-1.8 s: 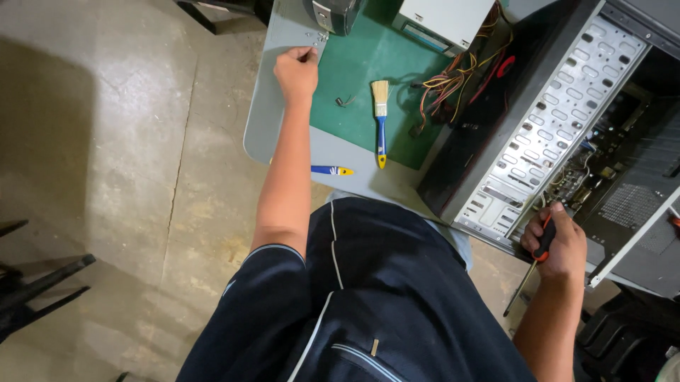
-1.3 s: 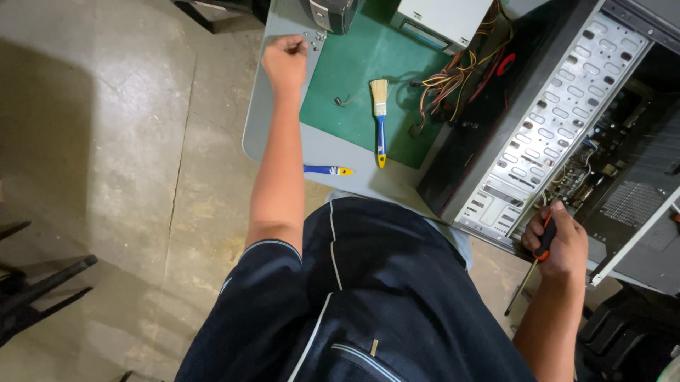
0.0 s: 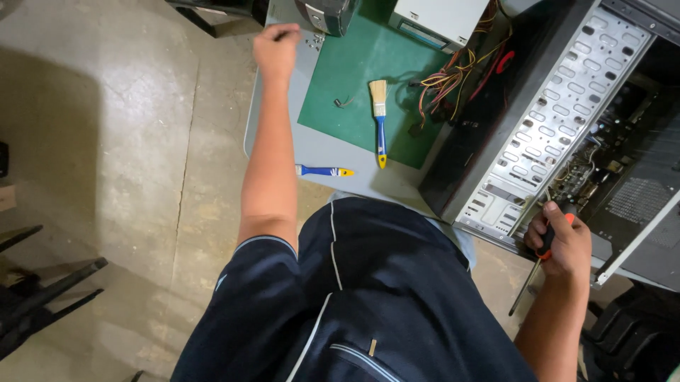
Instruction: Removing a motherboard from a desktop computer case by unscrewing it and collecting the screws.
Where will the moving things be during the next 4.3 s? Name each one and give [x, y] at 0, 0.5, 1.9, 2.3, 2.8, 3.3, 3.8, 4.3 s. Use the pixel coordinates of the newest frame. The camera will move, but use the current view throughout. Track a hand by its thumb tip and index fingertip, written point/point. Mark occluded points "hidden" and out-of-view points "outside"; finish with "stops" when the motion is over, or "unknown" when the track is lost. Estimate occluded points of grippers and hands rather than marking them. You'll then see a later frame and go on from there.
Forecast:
handful of small silver screws: [311, 44] [314, 45] [312, 47] [303, 53] [290, 62] hidden hidden hidden
left hand: [297, 37]/[300, 29] [311, 44]/[314, 41] [316, 46]/[314, 40] [308, 38]/[313, 37] [255, 39]/[297, 35] [301, 60]/[309, 45] [281, 76]/[296, 69] outside
right hand: [548, 202]/[548, 223] [546, 202]/[547, 223] [535, 199]/[530, 208] [534, 198]/[527, 208] [533, 197]/[525, 205] [535, 197]/[525, 203] [538, 197]/[538, 213] [540, 198]/[546, 221]

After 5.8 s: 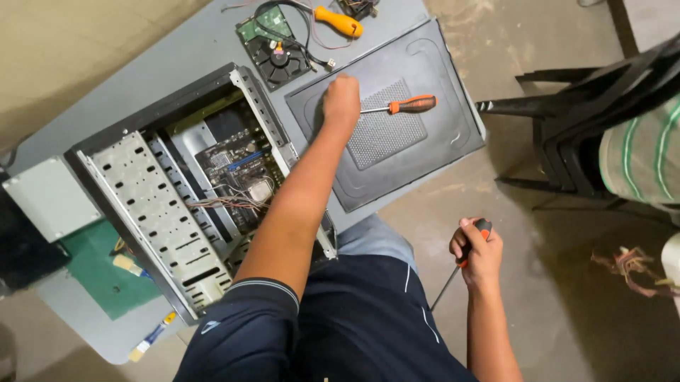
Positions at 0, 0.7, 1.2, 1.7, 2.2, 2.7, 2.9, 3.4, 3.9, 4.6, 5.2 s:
black and orange screwdriver: [463, 261] [414, 240] [234, 303] [220, 338] [221, 334] stops
left hand: [345, 92]/[347, 92] [115, 280]/[115, 282] [102, 352]/[98, 349] [97, 279]/[92, 280] [88, 268]/[83, 264] [84, 270]/[78, 270] [87, 273]/[72, 273] [93, 269]/[75, 268] [88, 275]/[73, 268] [71, 278]/[70, 268] [75, 289]/[71, 271]
right hand: [463, 220]/[466, 229] [395, 207]/[404, 210] [224, 312]/[230, 301] [211, 351]/[221, 336] [214, 345]/[222, 337] stops

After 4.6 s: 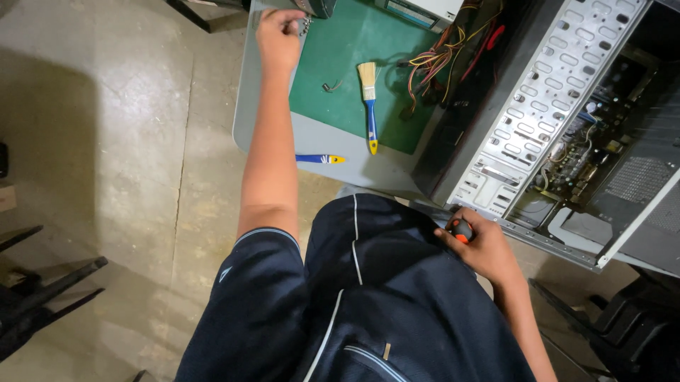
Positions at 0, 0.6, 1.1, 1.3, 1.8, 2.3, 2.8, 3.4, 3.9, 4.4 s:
left hand: [289, 24]/[302, 15] [283, 39]/[307, 20] [287, 34]/[308, 19] [307, 31]/[313, 23] [312, 28]/[313, 28] [315, 30]/[310, 27] [314, 30]/[313, 31] [335, 86]/[347, 72] [388, 116]/[397, 124] [285, 33]/[287, 32]

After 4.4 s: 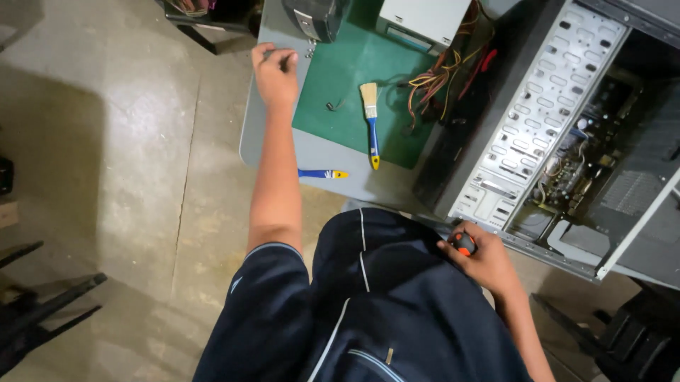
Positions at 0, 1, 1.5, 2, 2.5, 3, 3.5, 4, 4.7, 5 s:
small silver screw: hidden hidden hidden [310, 92] [405, 207] hidden hidden hidden hidden hidden
left hand: [293, 53]/[294, 52] [317, 47]/[312, 44] [315, 43]/[312, 41] [311, 98]/[313, 97] [405, 217]/[405, 208] [294, 73]/[292, 71] [311, 50]/[304, 49] [317, 45]/[315, 42] [312, 44]/[314, 41] [319, 47]/[319, 45]

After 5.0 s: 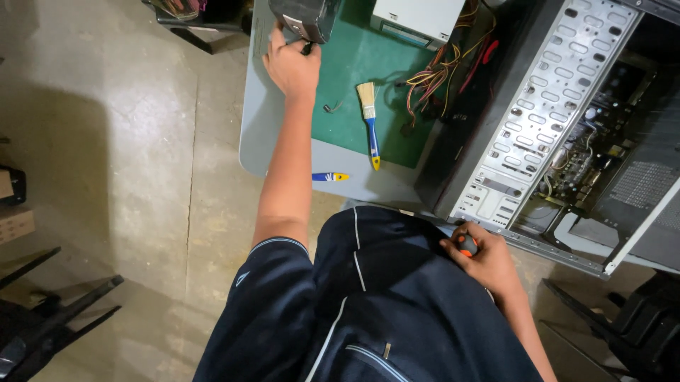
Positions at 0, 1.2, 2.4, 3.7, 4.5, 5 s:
left hand: [312, 46]/[311, 43] [291, 39]/[295, 37] [274, 50]/[279, 42] [304, 59]/[303, 59] [299, 64]/[298, 59] [296, 66]/[297, 62]

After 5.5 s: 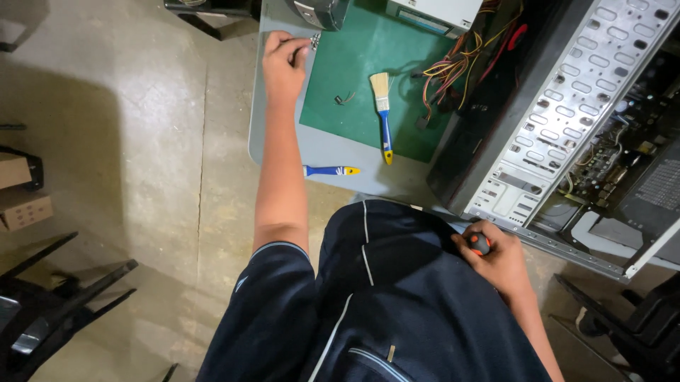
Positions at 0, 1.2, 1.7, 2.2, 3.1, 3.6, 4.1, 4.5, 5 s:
black and orange screwdriver: [478, 243] [480, 244] [555, 288] outside outside outside [626, 288] [582, 321] [558, 325]
left hand: [301, 49]/[308, 42] [302, 53]/[313, 56] [499, 214]/[498, 214] outside [606, 193]/[613, 194] [510, 213]/[504, 212] [340, 155]/[341, 150] [293, 110]/[297, 97] [301, 100]/[304, 91]
right hand: [455, 240]/[469, 245] [456, 239]/[468, 243] [504, 273]/[508, 256] [627, 333]/[631, 329] outside outside [624, 287]/[618, 293] [561, 288]/[574, 303] [555, 278]/[545, 289]

